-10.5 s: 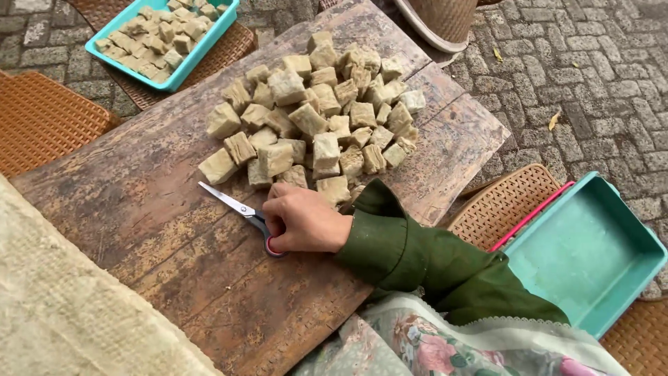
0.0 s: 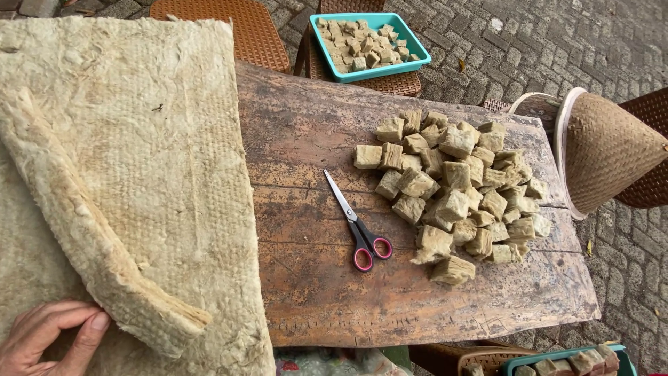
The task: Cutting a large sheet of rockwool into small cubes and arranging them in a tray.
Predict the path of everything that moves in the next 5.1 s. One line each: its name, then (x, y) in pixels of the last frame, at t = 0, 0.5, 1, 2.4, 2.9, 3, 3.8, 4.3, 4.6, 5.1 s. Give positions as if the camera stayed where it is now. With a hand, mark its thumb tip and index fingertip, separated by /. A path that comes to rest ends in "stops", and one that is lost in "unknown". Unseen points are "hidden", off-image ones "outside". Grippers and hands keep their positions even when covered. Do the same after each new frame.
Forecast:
black and pink scissors: (353, 219) (353, 219) (353, 219) (467, 304) (377, 197) (285, 198) hidden hidden (215, 231) (215, 231)
pink plastic tray: hidden hidden (569, 235) (238, 200) (243, 201) (244, 201) (257, 203) (285, 216) (310, 212) (358, 220)
rockwool cube: (389, 185) (389, 185) (389, 185) (389, 185) (389, 185) (389, 185) (389, 185) (411, 178) (422, 174) (382, 195)
left hand: (103, 314)/(100, 313) (101, 316)/(96, 313) (108, 311)/(105, 312) (156, 247)/(147, 218) unknown

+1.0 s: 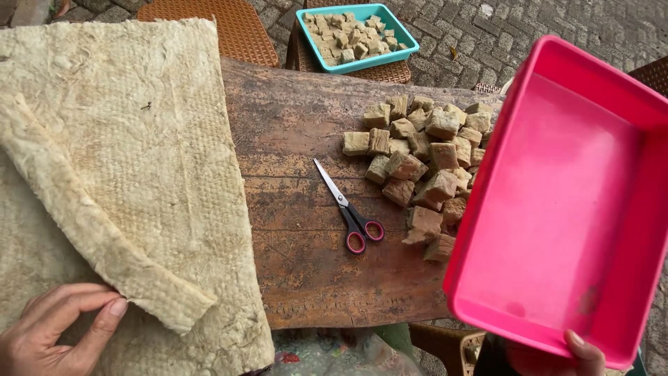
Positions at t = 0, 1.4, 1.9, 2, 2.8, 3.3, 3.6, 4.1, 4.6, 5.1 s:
black and pink scissors: (344, 205) (463, 277) (367, 175) (277, 181) hidden hidden (211, 217) stops
pink plastic tray: (564, 204) (235, 189) (239, 188) (240, 188) (250, 186) (279, 198) (305, 194) (351, 199) (345, 186) (345, 186)
rockwool cube: (378, 169) (378, 169) (378, 169) (378, 169) (378, 169) (401, 158) (413, 152) (371, 172) (307, 267) (281, 266)
left hand: (115, 299)/(113, 301) (158, 239)/(147, 211) unknown
right hand: (551, 327)/(546, 275) (496, 298)/(498, 292) (384, 213)/(386, 202) (316, 207)/(313, 196) (292, 282)/(276, 254) (372, 162)/(373, 132) (413, 160)/(409, 140) (382, 175)/(380, 152) (321, 261)/(310, 250) (306, 267)/(297, 256)

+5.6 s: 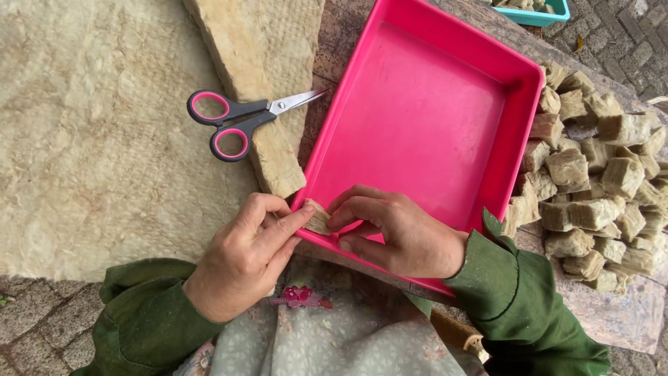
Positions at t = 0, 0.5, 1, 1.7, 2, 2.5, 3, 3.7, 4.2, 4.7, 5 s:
rockwool cube: (316, 217) (318, 238) (321, 242) (331, 230) (322, 232) (331, 237) (329, 248) (336, 246) (340, 230) (338, 242) (339, 249)
rockwool cube: hidden hidden (573, 169) (341, 200) (330, 208) (329, 215) (328, 225) (335, 222) (340, 207) (346, 224) (340, 231)
rockwool cube: (523, 268) (523, 268) (523, 268) (523, 268) (523, 268) (523, 268) (523, 268) (534, 225) (431, 186) (342, 199) (343, 209)
left hand: (297, 244)/(312, 209) (292, 262)/(308, 239) (295, 265)/(310, 243) (309, 248)/(328, 220) (309, 253)/(325, 229) (312, 261)/(329, 233) (315, 275)/(328, 247) (321, 272)/(336, 243) (323, 255)/(344, 225) (320, 260)/(352, 215) (322, 270)/(351, 221)
right hand: (345, 246)/(332, 232) (535, 179)/(538, 153) (581, 173)/(604, 158) (353, 217)/(362, 196) (351, 228)/(342, 203) (362, 240)/(338, 205) (544, 230)/(555, 204) (519, 236)/(537, 224) (448, 203)/(459, 183) (358, 203)/(344, 189) (415, 198)/(405, 155)

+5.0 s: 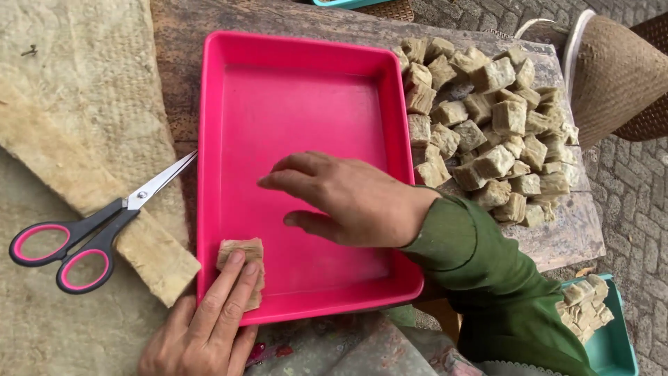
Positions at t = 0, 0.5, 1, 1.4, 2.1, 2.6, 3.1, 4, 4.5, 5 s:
rockwool cube: (248, 297) (257, 306) (258, 302) (254, 296) (232, 304) (214, 310) (208, 308) hidden hidden hidden
rockwool cube: (246, 276) (255, 284) (255, 281) (252, 274) (236, 275) (224, 283) (209, 283) hidden hidden hidden
rockwool cube: (240, 253) (245, 258) (248, 254) (250, 245) (239, 246) (227, 254) (222, 251) hidden hidden hidden
rockwool cube: (419, 129) (421, 134) (445, 126) (307, 172) (243, 214) (234, 226) (224, 224) (222, 243) (239, 231) (243, 232)
left hand: (246, 321)/(248, 265) (253, 319)/(257, 272) (251, 321)/(255, 271) (249, 318)/(256, 262) (234, 313)/(235, 264) (228, 330)/(225, 297) (229, 357)/(199, 312) (265, 316)/(252, 267) (273, 318)/(265, 260) (276, 327)/(261, 265)
right hand: (296, 221)/(270, 181) (408, 137)/(439, 123) (436, 131)/(447, 108) (317, 172)/(311, 152) (259, 227)/(232, 206) (268, 267)/(226, 215) (252, 257)/(201, 212) (428, 108)/(449, 96) (414, 89)/(435, 90) (448, 91)/(454, 71)

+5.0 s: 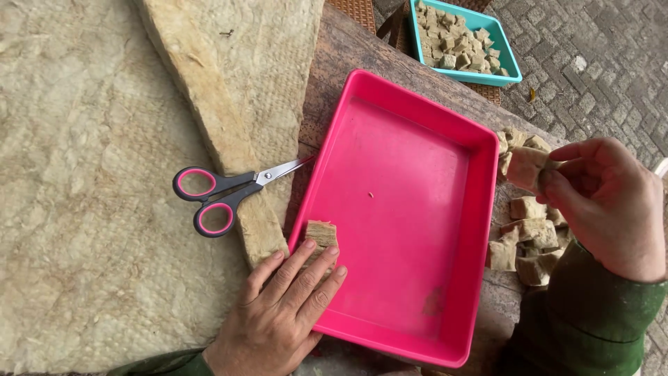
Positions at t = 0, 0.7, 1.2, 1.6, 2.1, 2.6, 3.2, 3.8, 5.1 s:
rockwool cube: (320, 234) (318, 234) (318, 232) (304, 241) (307, 240) (316, 241) (321, 233) (322, 232) hidden
rockwool cube: (527, 169) (328, 200) (322, 214) (308, 222) (313, 225) (321, 226) (327, 219) (324, 219) (338, 228)
rockwool cube: hidden (512, 167) (512, 167) (512, 167) (512, 167) (513, 164) (337, 194) (328, 206) (338, 213)
left hand: (325, 331)/(340, 268) (315, 328)/(334, 272) (319, 324)/(336, 266) (327, 331)/(340, 261) (310, 287)/(333, 265) (330, 303)/(339, 269) (327, 329)/(339, 275) (327, 323)/(336, 275) (376, 314)/(363, 250)
right hand: (545, 175)/(555, 161) (337, 220)/(330, 199) (342, 224)/(319, 199) (324, 230)/(312, 218) (527, 150)/(527, 138) (506, 168)/(516, 157) (343, 200)/(335, 178) (336, 202)/(327, 195) (517, 142)/(530, 139)

